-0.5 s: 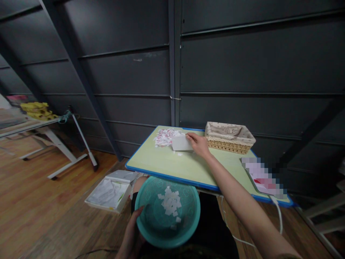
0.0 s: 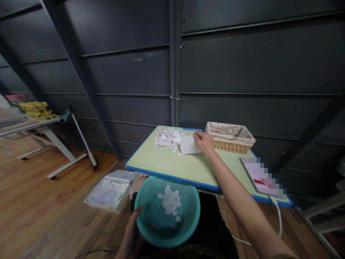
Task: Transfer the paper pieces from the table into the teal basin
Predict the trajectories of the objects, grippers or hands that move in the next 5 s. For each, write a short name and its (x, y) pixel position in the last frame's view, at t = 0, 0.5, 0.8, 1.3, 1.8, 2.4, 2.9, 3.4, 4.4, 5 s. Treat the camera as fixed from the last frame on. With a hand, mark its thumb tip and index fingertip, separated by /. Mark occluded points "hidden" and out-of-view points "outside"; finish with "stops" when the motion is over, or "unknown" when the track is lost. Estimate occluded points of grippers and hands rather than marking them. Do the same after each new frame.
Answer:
white plastic scraper: (190, 145) (187, 146) (181, 155) (182, 144) (187, 145) (188, 141) (189, 146) (187, 149) stops
small clump of paper pieces: hidden hidden hidden hidden hidden (175, 155) (175, 155) (175, 159) (175, 162) (175, 162)
right hand: (195, 136)/(192, 136) (192, 137)/(188, 138) (183, 144)/(181, 147) (187, 137)/(186, 137) (191, 137)/(188, 137) (195, 134)/(193, 134) (195, 137)/(192, 138) (191, 139)/(188, 140) (192, 140)/(189, 141) (188, 140)/(186, 141)

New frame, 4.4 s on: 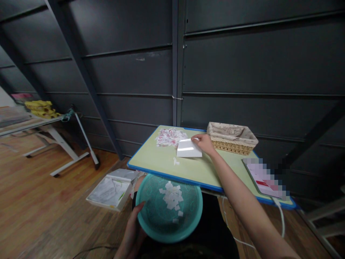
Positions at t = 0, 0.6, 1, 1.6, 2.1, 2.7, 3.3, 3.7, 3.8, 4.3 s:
white plastic scraper: (189, 148) (187, 150) (185, 152) (187, 152) (188, 151) (184, 155) (178, 158) (189, 139) (188, 141) (184, 144)
small clump of paper pieces: (176, 162) (176, 162) (175, 164) (173, 165) (172, 165) (170, 167) (166, 182) hidden hidden hidden
right hand: (194, 140)/(190, 141) (190, 140)/(187, 142) (189, 142)/(186, 143) (190, 143)/(188, 144) (190, 142)/(188, 144) (186, 146)/(184, 147) (181, 147)/(180, 147) (195, 135)/(196, 136) (194, 136)/(195, 137) (190, 140)/(188, 139)

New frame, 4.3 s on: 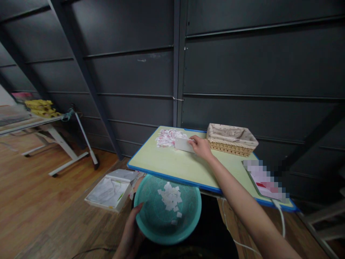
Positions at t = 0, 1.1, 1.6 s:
white plastic scraper: (184, 145) (181, 147) (196, 143)
right hand: (190, 141)/(189, 140) (188, 144)/(188, 146) (202, 139)/(203, 141)

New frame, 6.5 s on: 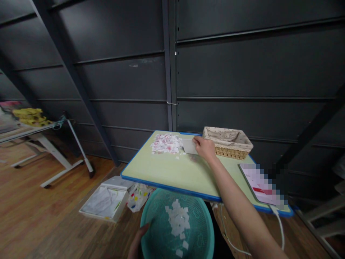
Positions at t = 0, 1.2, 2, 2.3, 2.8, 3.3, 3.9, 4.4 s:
teal plastic basin: (177, 227) (177, 227) (172, 219) (172, 218) (171, 221) (172, 223) stops
white plastic scraper: (190, 146) (185, 150) (184, 158) (181, 165) (179, 153) (184, 145) stops
white paper scrap: (177, 158) (174, 159) (172, 170) (169, 180) hidden hidden hidden hidden
left hand: (148, 223)/(152, 223) (151, 223)/(153, 221) (147, 210)/(147, 203) (148, 211)/(146, 203) (146, 212)/(149, 205) (147, 216)/(148, 209) stops
right hand: (195, 140)/(193, 140) (188, 142)/(185, 143) (187, 148)/(184, 150) (182, 154)/(180, 156) (185, 145)/(184, 145) (190, 141)/(188, 139) (189, 142)/(185, 141) (191, 141)/(188, 141)

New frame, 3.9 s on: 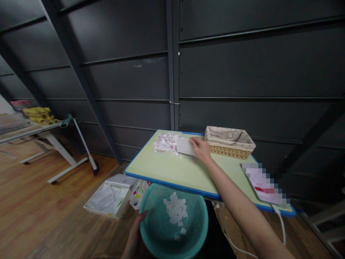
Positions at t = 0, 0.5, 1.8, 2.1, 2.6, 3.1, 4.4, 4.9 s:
white plastic scraper: (186, 146) (188, 146) (190, 149) (192, 148) (189, 148) (190, 149) (194, 151) (190, 151)

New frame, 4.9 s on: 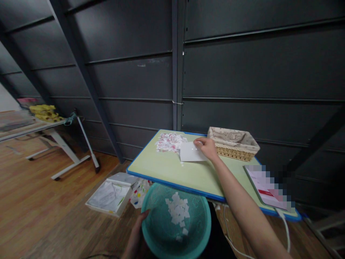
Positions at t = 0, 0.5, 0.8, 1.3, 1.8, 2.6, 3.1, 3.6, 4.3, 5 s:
white plastic scraper: (192, 152) (195, 158) (193, 154) (194, 153) (193, 154) (191, 152) (186, 161) (187, 148) stops
white paper scrap: (182, 164) (183, 169) (183, 167) (182, 165) (179, 164) (178, 163) (174, 176) hidden hidden hidden
right hand: (196, 142)/(192, 144) (197, 147)/(194, 149) (196, 144)/(193, 146) (197, 143)/(194, 145) (196, 145)/(193, 146) (194, 143)/(191, 145) (187, 150)/(186, 152) (193, 140)/(192, 141) (192, 141)/(189, 141) (191, 142)/(188, 142)

